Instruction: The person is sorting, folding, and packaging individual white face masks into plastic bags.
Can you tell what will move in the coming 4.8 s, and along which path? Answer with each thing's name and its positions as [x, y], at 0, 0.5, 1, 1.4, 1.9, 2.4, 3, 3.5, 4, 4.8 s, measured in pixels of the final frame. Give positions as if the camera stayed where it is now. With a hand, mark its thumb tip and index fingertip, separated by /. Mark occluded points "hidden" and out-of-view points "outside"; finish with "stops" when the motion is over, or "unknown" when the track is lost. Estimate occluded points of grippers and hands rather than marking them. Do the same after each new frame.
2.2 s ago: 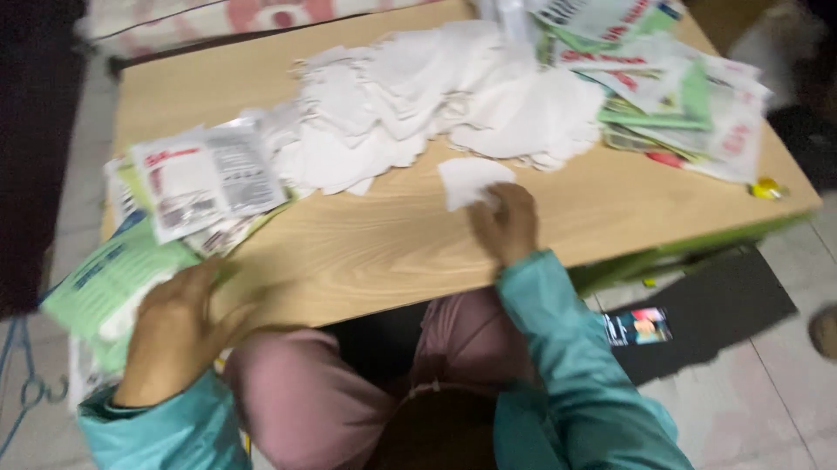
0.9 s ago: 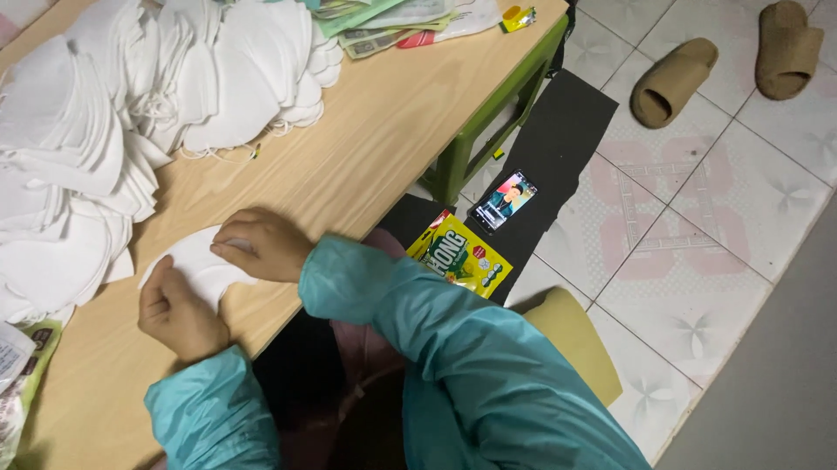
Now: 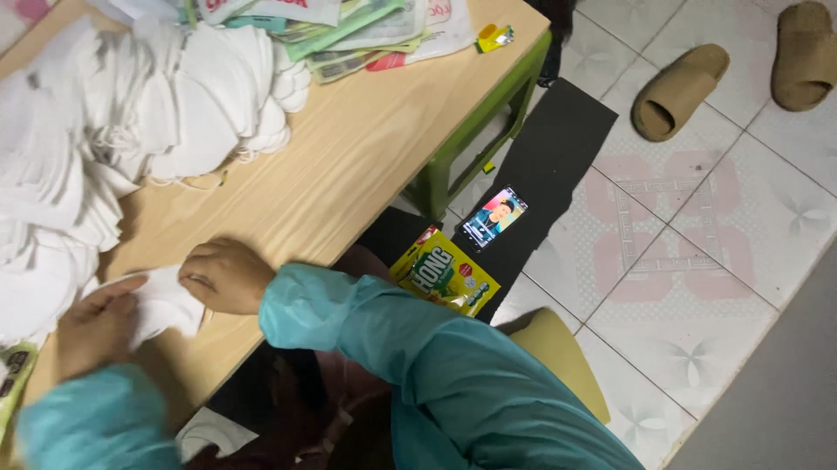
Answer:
white face mask: [160, 303] [101, 305] [116, 306] [119, 308] [109, 319] [100, 326] [100, 322] hidden hidden hidden
white face mask: hidden hidden hidden hidden [106, 214] [106, 214] [115, 210] [85, 325] [104, 319] [103, 320]
white face mask: hidden hidden hidden hidden hidden hidden hidden [140, 197] [140, 197] [129, 229]
left hand: [125, 303]/[132, 284] [47, 312]/[31, 294] [87, 312]/[74, 297] [89, 313]/[81, 298] [75, 321]/[68, 306] [63, 327]/[56, 311] [65, 326]/[59, 310] [56, 320]/[70, 319] [81, 313]/[58, 303] [74, 313]/[73, 302]
right hand: [183, 281]/[181, 285] [160, 277]/[158, 276] [7, 214]/outside [69, 187]/[5, 159] [178, 208]/[137, 201] [154, 224]/[151, 185] [160, 215]/[153, 202] [110, 300]/[98, 285] [157, 226]/[162, 187] [142, 207]/[145, 202]

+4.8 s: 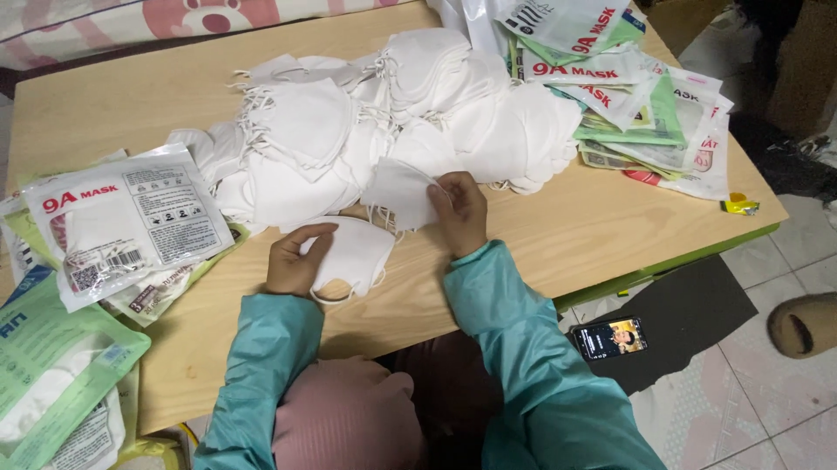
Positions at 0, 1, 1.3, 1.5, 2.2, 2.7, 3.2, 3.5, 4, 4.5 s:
white face mask: [403, 195] [357, 257] [357, 258] [358, 259] hidden hidden hidden hidden hidden hidden
white face mask: hidden [408, 197] [409, 207] [413, 199] [361, 255] [360, 258] [361, 259] hidden hidden hidden
white face mask: hidden hidden hidden hidden [416, 167] [412, 183] [405, 195] [366, 233] [362, 258] [363, 260]
white face mask: hidden hidden hidden hidden hidden hidden hidden [415, 171] [415, 171] [404, 194]
right hand: [433, 186]/[438, 185] [394, 212]/[400, 205] [417, 209]/[436, 188] [442, 185]/[446, 181] [395, 204]/[393, 198] [426, 198]/[443, 176] [432, 189]/[437, 181] [392, 214]/[392, 203] [431, 197]/[452, 171] [440, 189]/[444, 182]

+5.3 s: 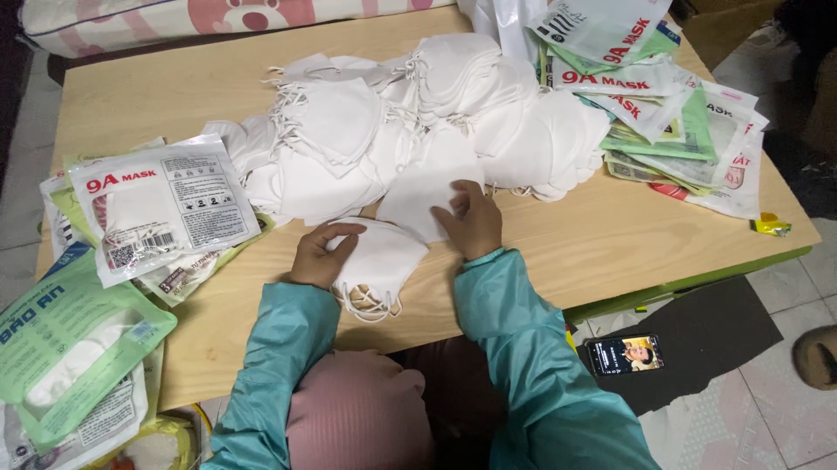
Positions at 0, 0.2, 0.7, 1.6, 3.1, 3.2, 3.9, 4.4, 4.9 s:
white face mask: [421, 200] [431, 185] [382, 255] hidden hidden hidden hidden hidden hidden
white face mask: hidden hidden [445, 168] [409, 219] hidden hidden hidden hidden hidden
white face mask: hidden hidden hidden [445, 159] [392, 254] [381, 263] [387, 257] [388, 257] hidden
white face mask: hidden hidden hidden hidden [443, 169] [443, 169] [438, 167] [445, 165] [381, 249]
left hand: [357, 238]/[362, 228] [357, 238]/[362, 228] [359, 234]/[358, 225] [351, 232]/[360, 232] [352, 229]/[363, 227] [361, 237]/[362, 230] [360, 237]/[359, 227] [361, 236]/[367, 228] [342, 219]/[359, 222]
right hand: [437, 207]/[453, 189] [467, 185]/[465, 181] [420, 210]/[421, 204] [436, 209]/[438, 202] [402, 228]/[404, 212] [390, 234]/[390, 221] [464, 192]/[477, 182] [488, 180]/[488, 169] [416, 222]/[413, 216]

